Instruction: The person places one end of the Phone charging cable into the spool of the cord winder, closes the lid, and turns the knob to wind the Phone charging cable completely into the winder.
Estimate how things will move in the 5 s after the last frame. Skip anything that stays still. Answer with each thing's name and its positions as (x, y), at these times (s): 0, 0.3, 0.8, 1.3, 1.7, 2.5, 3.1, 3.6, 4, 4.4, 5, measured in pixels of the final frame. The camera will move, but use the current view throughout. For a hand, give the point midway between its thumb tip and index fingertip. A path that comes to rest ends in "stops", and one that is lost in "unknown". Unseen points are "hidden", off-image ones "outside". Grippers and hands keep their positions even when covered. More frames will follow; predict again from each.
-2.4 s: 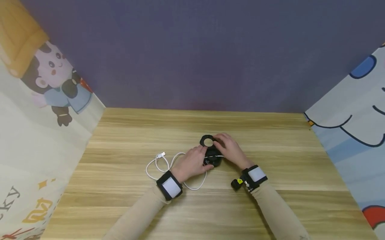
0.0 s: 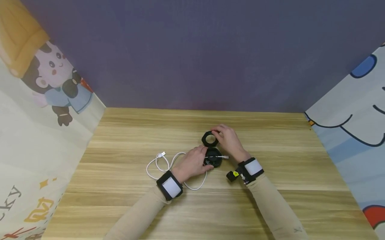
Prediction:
right hand: (213, 131) (213, 134) (214, 141) (215, 146) (216, 150) (216, 161) (214, 167) (214, 169) (215, 169) (215, 169) (219, 160)

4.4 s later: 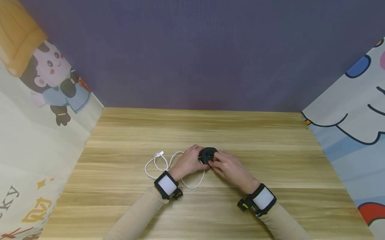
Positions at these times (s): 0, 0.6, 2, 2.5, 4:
black cord winder with hinged lid: (208, 155) (209, 157) (212, 155) (209, 151) (205, 144)
white phone charging cable: (169, 163) (169, 163) (170, 163) (171, 162) (181, 169)
left hand: (209, 159) (210, 158) (216, 156) (215, 151) (211, 144)
right hand: (213, 168) (217, 159) (220, 159) (220, 156) (224, 147)

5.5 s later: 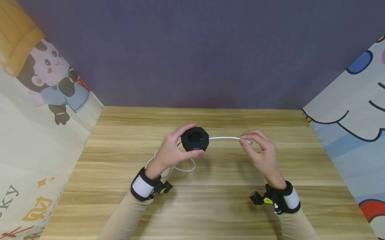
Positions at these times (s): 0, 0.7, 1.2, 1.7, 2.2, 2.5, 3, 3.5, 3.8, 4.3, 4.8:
black cord winder with hinged lid: (195, 139) (192, 139) (193, 139) (201, 144) (203, 144) (203, 144) (200, 143) (195, 142) stops
white phone charging cable: (180, 169) (181, 169) (182, 169) (187, 171) (188, 171) (188, 171) (187, 170) (186, 168) (210, 140) stops
left hand: (201, 139) (198, 139) (199, 138) (207, 143) (208, 144) (208, 145) (206, 143) (201, 142) stops
right hand: (242, 140) (248, 139) (238, 145) (224, 149) (219, 147) (220, 148) (224, 147) (230, 145) (233, 144) (237, 143) (241, 140)

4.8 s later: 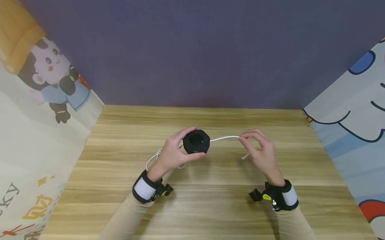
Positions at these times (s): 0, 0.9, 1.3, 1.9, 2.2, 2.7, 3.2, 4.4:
right hand: (242, 140) (242, 142) (229, 145) (217, 144) (215, 144) (220, 144) (226, 144) (234, 141)

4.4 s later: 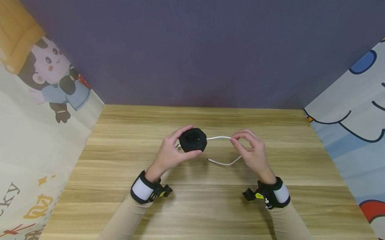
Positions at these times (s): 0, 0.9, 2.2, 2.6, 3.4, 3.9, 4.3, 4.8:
white phone charging cable: (218, 137) (211, 164) (211, 167) (211, 166) (211, 167) (211, 169) stops
right hand: (234, 141) (228, 146) (214, 144) (215, 145) (219, 144) (223, 143) (225, 142) (229, 142)

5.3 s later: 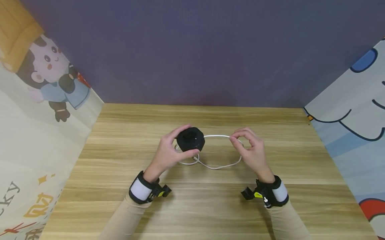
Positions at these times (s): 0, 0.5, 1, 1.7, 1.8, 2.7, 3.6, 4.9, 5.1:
black cord winder with hinged lid: (191, 140) (190, 140) (191, 140) (194, 141) (194, 142) (198, 144) (197, 144) stops
white phone charging cable: (214, 168) (214, 167) (215, 167) (209, 175) stops
left hand: (196, 139) (195, 139) (196, 139) (199, 140) (200, 142) stops
right hand: (234, 139) (237, 138) (237, 138) (222, 147) (221, 146) (216, 146) (218, 145) (224, 144) (224, 144)

